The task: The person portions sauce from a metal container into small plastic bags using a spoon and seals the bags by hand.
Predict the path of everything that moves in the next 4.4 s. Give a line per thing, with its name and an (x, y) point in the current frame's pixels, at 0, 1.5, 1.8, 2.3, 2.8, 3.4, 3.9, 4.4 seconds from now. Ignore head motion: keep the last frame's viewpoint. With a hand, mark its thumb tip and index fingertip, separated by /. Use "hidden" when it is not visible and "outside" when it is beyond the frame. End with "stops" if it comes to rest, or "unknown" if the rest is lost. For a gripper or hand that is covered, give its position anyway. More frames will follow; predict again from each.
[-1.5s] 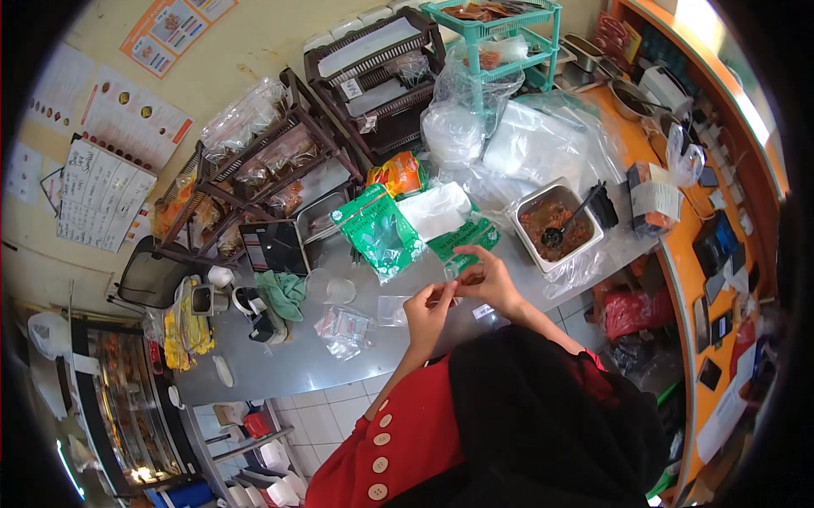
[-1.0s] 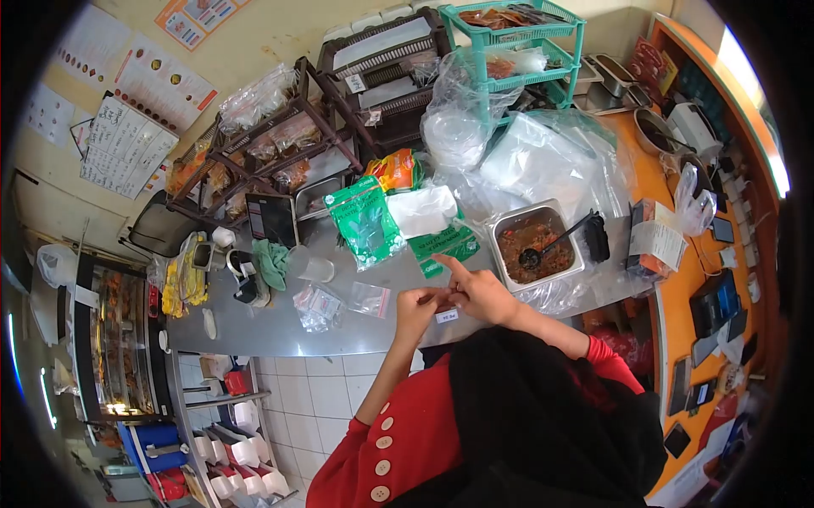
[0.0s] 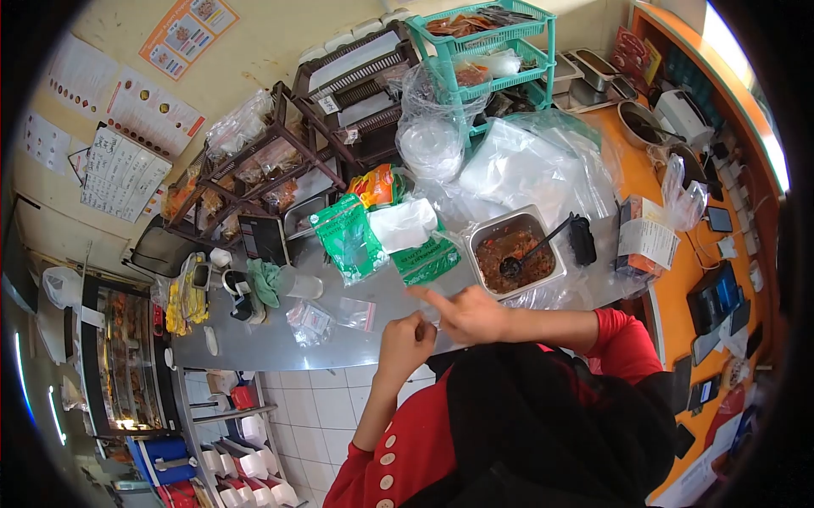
black long-handled spoon: (533, 249) (528, 255) (522, 253) (508, 252) (514, 257) (535, 228) (545, 227) (547, 243)
small clear zip bag: (431, 317) (446, 276) (456, 284) (458, 289) (461, 296) (461, 268) (493, 253) (497, 249)
left hand: (434, 325)/(425, 330) (449, 264)/(451, 264) (464, 274)/(462, 274) (469, 290)/(464, 283) (474, 297)/(466, 290) (472, 269)/(464, 255) (512, 257)/(500, 243) (517, 248)/(503, 237)
right hand: (445, 321)/(414, 280) (533, 247)/(538, 234) (521, 247)/(529, 237) (509, 253)/(510, 245) (517, 241)/(518, 237) (564, 191)/(561, 196) (563, 208)/(563, 205) (570, 247)/(580, 243)

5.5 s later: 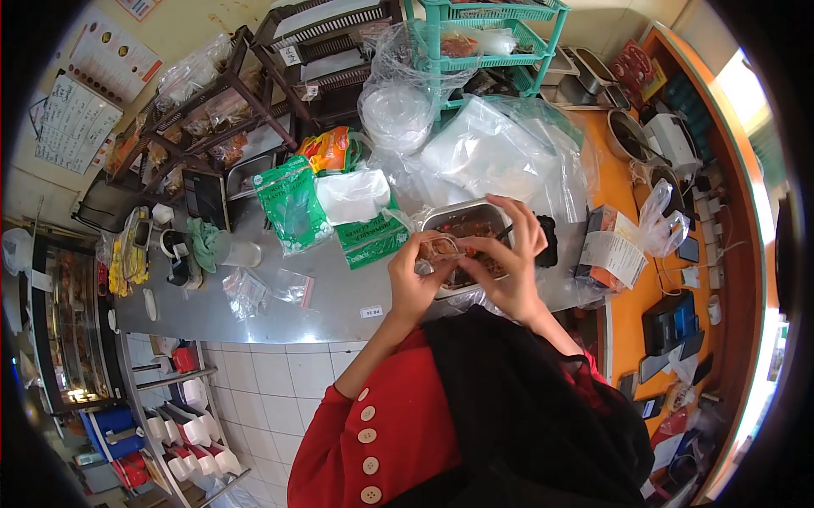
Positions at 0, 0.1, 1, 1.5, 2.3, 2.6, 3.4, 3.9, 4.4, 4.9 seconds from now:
small clear zip bag: (440, 251) (431, 252) (286, 260) (222, 273) (183, 253) (201, 241) (234, 157) hidden hidden hidden
left hand: (455, 258)/(439, 236) (449, 260)/(433, 237) (289, 267)/(270, 240) (213, 273)/(214, 264) (178, 252)/(180, 248) (176, 239)/(172, 227) (220, 282)/(214, 276) (211, 278)/(211, 276) (225, 298)/(211, 291) (272, 284)/(251, 257)
right hand: (470, 260)/(471, 243) (451, 266)/(449, 255) (297, 250)/(278, 246) (221, 253)/(223, 251) (185, 248)/(186, 245) (199, 227)/(202, 225) (230, 158)/(238, 152) (209, 190)/(216, 192) (292, 292)/(284, 291) (282, 273)/(280, 266)

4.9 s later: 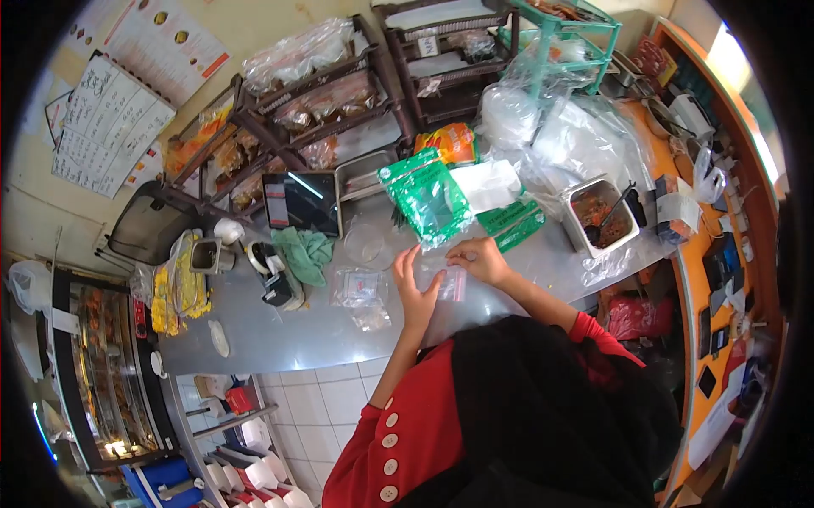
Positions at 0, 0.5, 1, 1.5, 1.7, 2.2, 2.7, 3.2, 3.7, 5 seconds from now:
small clear zip bag: (455, 263) (476, 231) (516, 239) (588, 223) (609, 232) (621, 212) (633, 193) (564, 193) (570, 228) (583, 211)
left hand: (442, 273)/(416, 246) (450, 251)/(440, 239) (513, 227)/(507, 226) (587, 228)/(581, 227) (601, 223)/(602, 228) (618, 223)/(611, 230) (627, 192)/(642, 175) (579, 194)/(562, 181) (579, 229)/(572, 222) (591, 216)/(582, 200)
right hand: (452, 260)/(449, 253) (483, 236)/(482, 230) (521, 235)/(512, 231) (594, 229)/(595, 224) (617, 233)/(617, 227) (632, 217)/(639, 215) (638, 190)/(639, 196) (634, 181)/(647, 169) (623, 198)/(626, 190) (645, 175)/(644, 176)

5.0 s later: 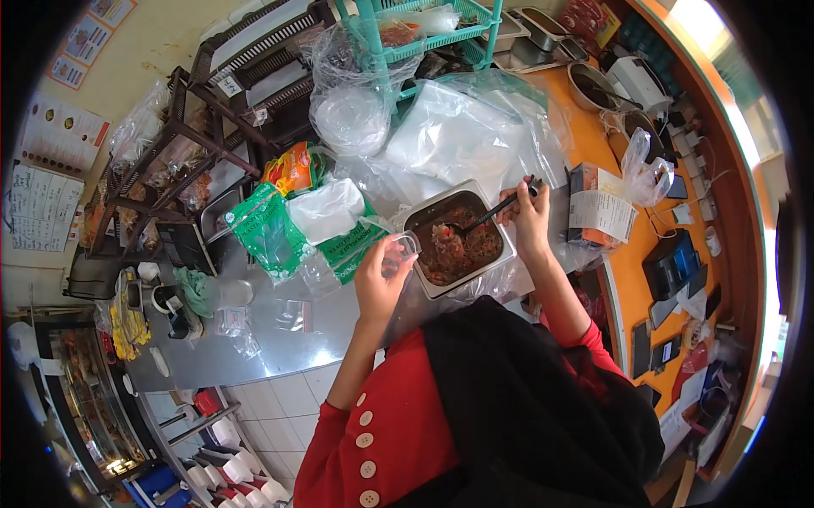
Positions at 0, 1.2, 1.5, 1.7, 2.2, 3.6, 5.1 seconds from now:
black long-handled spoon: (486, 217) (459, 255) (476, 237) (479, 229) (496, 191) (477, 240) (471, 242)
small clear zip bag: (399, 251) (390, 272) (392, 269) (398, 264) (426, 248) (420, 246) (199, 321)
left hand: (413, 257)/(398, 238) (406, 270)/(392, 258) (409, 270)/(393, 256) (411, 269)/(396, 251) (441, 257)/(429, 236) (434, 253)/(413, 232) (195, 323)/(193, 316)
right hand: (522, 183)/(524, 182) (461, 244)/(467, 227) (492, 208)/(497, 202) (509, 195)/(509, 190) (521, 148)/(518, 136) (499, 216)/(514, 200) (199, 308)/(198, 304)

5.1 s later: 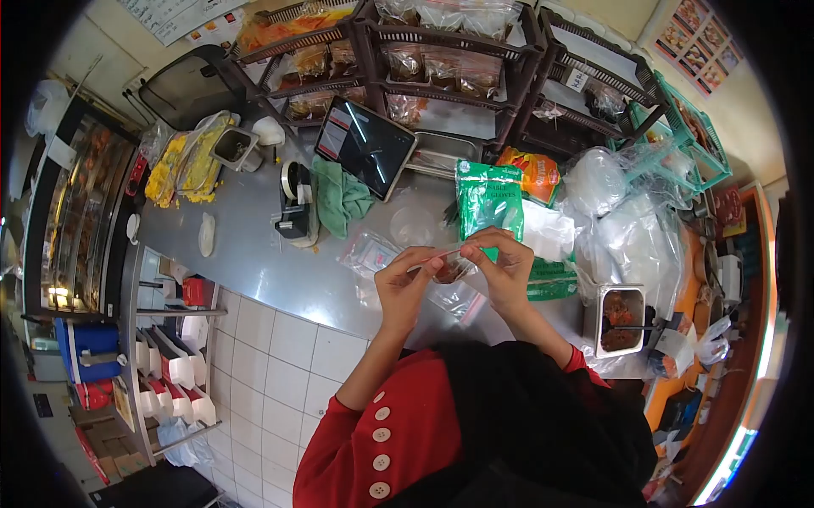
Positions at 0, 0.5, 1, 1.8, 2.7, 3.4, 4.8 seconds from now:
small clear zip bag: (449, 265) (410, 245) (457, 151) hidden hidden hidden hidden
small clear zip bag: hidden hidden (453, 287) (446, 271) (471, 298) (595, 342) (584, 332)
left hand: (438, 264)/(438, 253) (403, 236)/(408, 232) (446, 292)/(453, 276) (441, 274)/(442, 269) (468, 291)/(466, 289) (594, 339)/(588, 341) (593, 337)/(588, 322)
right hand: (463, 252)/(465, 247) (419, 234)/(419, 231) (470, 138)/(464, 141) (456, 99)/(462, 101) (491, 302)/(488, 291) (603, 350)/(605, 352) (636, 323)/(640, 319)

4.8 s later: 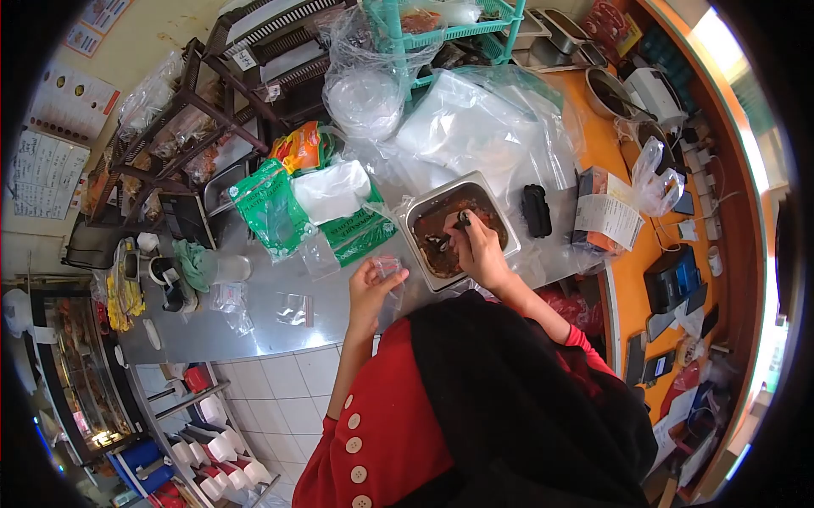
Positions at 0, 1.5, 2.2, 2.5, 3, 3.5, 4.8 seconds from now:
black long-handled spoon: (452, 230) (456, 217) (486, 217) (501, 189) (500, 224) (509, 241) (525, 190)
small clear zip bag: (387, 274) (388, 256) (397, 247) (415, 236) (437, 229) stops
left hand: (403, 274)/(391, 260) (402, 256)/(388, 242) (407, 253)/(395, 231) (422, 243)/(414, 219) (454, 238)/(443, 216) (459, 236)/(443, 214) (454, 242)/(384, 179)
right hand: (457, 229)/(454, 223) (471, 202)/(467, 201) (513, 181)/(503, 182) (544, 154)/(531, 153) (538, 234)/(525, 219) (541, 279)/(539, 257) (581, 175)/(566, 167)

